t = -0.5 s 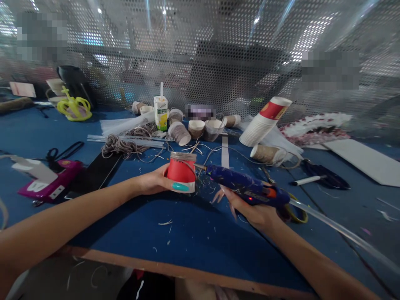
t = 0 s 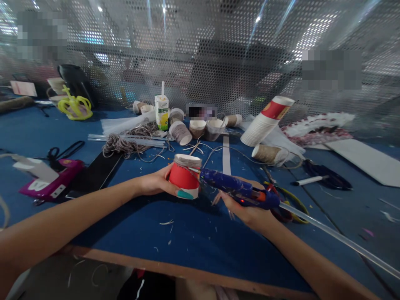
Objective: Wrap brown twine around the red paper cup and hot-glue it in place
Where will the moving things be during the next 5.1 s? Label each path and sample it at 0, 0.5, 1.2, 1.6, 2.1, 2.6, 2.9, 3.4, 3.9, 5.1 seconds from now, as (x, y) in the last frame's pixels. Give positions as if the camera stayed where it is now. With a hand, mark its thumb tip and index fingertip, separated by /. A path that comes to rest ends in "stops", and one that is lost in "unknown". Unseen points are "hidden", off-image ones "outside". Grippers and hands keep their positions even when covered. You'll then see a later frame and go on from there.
blue hot glue gun: (241, 189) (238, 191) (240, 191) (242, 192) (244, 192) (246, 192) (247, 191) (247, 189) (244, 177) (242, 174)
left hand: (183, 195)/(196, 173) (181, 195)/(195, 168) (184, 195)/(196, 171) (181, 194)/(195, 173) (180, 192)/(196, 170) (176, 190)/(195, 167) (175, 189)/(195, 166) (174, 189)/(194, 168) (175, 187)/(193, 167) (190, 185)/(190, 165)
right hand: (220, 189)/(220, 200) (220, 191)/(225, 201) (221, 191)/(224, 203) (223, 193)/(226, 203) (226, 192)/(229, 204) (226, 191)/(234, 204) (228, 192)/(234, 204) (229, 191)/(236, 206) (227, 177)/(236, 188) (219, 207)/(209, 200)

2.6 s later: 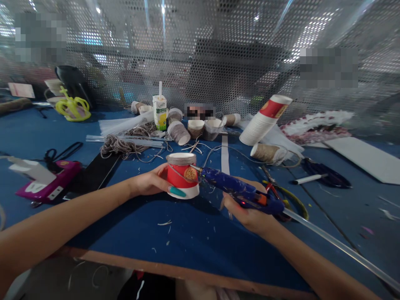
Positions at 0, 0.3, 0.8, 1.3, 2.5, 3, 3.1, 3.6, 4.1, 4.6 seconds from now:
blue hot glue gun: (242, 191) (244, 191) (244, 188) (241, 176) (239, 173) stops
left hand: (173, 190)/(193, 167) (172, 190)/(192, 166) (171, 189)/(191, 167) (172, 187)/(191, 167) (187, 185)/(188, 165) (188, 187)/(190, 165) (189, 188)/(190, 165) (185, 186)/(190, 166) (182, 189)/(193, 168) (181, 190)/(193, 169)
right hand: (223, 191)/(231, 203) (225, 191)/(231, 204) (226, 190)/(233, 205) (225, 176)/(234, 187) (217, 207)/(206, 200) (212, 205)/(206, 202) (211, 205)/(205, 202) (212, 203)/(206, 202) (214, 198)/(215, 199) (213, 201)/(214, 200)

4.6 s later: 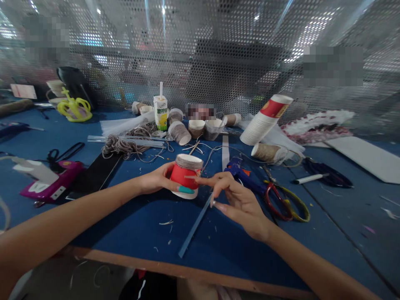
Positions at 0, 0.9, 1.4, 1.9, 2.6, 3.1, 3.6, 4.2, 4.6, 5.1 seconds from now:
red paper cup: (186, 177) (186, 176) (186, 174) (188, 175) (188, 173) (189, 173) (183, 162) (183, 165) (180, 166) (185, 175)
blue hot glue gun: (241, 172) (241, 172) (241, 172) (241, 172) (241, 172) (241, 172) (236, 169) (243, 166) (259, 151) (262, 178)
brown twine: (188, 164) (189, 164) (189, 163) (191, 166) (191, 165) (192, 167) (181, 148) (181, 152) (177, 152) (186, 160)
left hand: (183, 189)/(194, 169) (186, 189)/(193, 169) (194, 190)/(190, 165) (196, 194)/(190, 169) (196, 189)/(189, 166) (196, 190)/(187, 170) (185, 170)/(185, 159) (184, 173)/(186, 156) (183, 169)/(186, 161) (188, 178)/(194, 170)
right hand: (214, 200)/(215, 199) (219, 197)/(221, 195) (214, 196)/(208, 193) (213, 198)/(207, 199) (213, 203)/(206, 201) (211, 204)/(201, 201) (234, 171)/(243, 160) (241, 172)/(249, 172) (249, 154)/(249, 171) (238, 182)/(226, 198)

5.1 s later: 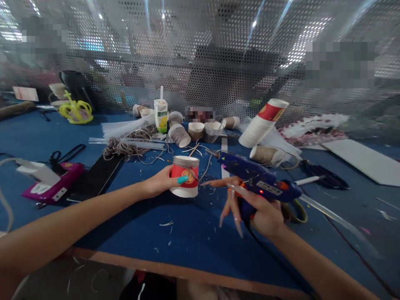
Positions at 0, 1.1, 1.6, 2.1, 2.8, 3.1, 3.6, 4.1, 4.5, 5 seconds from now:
blue hot glue gun: (258, 179) (254, 174) (258, 176) (246, 185) (232, 194) (232, 195) (234, 195) (238, 195) (239, 195) (240, 193)
left hand: (187, 179)/(194, 172) (187, 178)/(194, 174) (181, 170)/(193, 171) (182, 186)/(193, 169) (188, 193)/(195, 174) (189, 193)/(196, 173) (188, 193)/(196, 170) (185, 192)/(195, 172) (183, 190)/(194, 170) (180, 190)/(194, 169)
right hand: (236, 183)/(224, 198) (239, 181)/(236, 191) (235, 180)/(218, 184) unknown

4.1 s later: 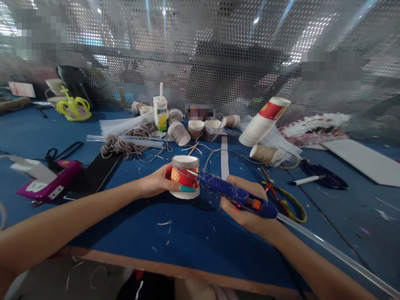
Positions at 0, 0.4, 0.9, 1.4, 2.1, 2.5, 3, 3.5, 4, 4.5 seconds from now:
red paper cup: (185, 177) (185, 176) (184, 175) (183, 175) (181, 169) (182, 170) (183, 173) stops
blue hot glue gun: (238, 195) (240, 194) (241, 193) (241, 190) (231, 169) (237, 174) stops
brown twine: (186, 163) (184, 163) (182, 163) (181, 162) (179, 156) (183, 158) stops
left hand: (184, 191)/(194, 171) (182, 189)/(194, 169) (179, 189)/(193, 167) (177, 187)/(194, 166) (185, 179)/(186, 164) (191, 182)/(190, 167) (192, 187)/(190, 166) (189, 187)/(191, 167) (185, 186)/(192, 169) (182, 186)/(192, 167)
right hand: (224, 194)/(230, 203) (223, 193)/(230, 202) (227, 192)/(236, 202) (227, 190)/(238, 199) (221, 175)/(239, 170) (225, 205)/(221, 202) (215, 210)/(206, 204) (220, 211)/(214, 197) (221, 204)/(223, 193) (228, 193)/(231, 184)

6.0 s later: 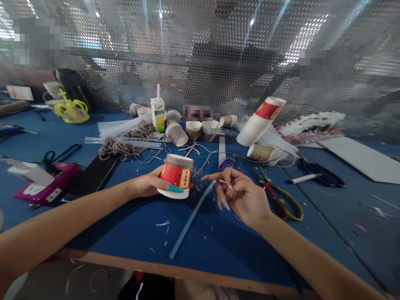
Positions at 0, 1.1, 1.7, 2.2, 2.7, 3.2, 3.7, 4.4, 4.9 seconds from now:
red paper cup: (176, 176) (177, 167) (174, 167) (175, 164) (181, 168) (183, 175) stops
blue hot glue gun: (228, 165) (245, 154) (247, 155) (237, 170) (237, 180) (228, 192) (225, 195) (228, 195) (233, 195)
brown twine: (179, 162) (177, 152) (174, 152) (176, 151) (182, 153) (184, 161) stops
left hand: (171, 190)/(189, 173) (169, 177)/(185, 163) (167, 161)/(180, 160) (175, 174)/(185, 164) (180, 180)/(189, 166) (187, 194)/(192, 169) (188, 196)/(193, 172) (186, 196)/(193, 172) (184, 196)/(192, 172)
right hand: (230, 189)/(231, 183) (235, 158)/(239, 154) (227, 163)/(230, 169) (221, 181)/(216, 182) (214, 186)/(212, 186) (215, 189)/(222, 198) (217, 191)/(229, 201) (218, 191)/(232, 201) (220, 190)/(236, 202)

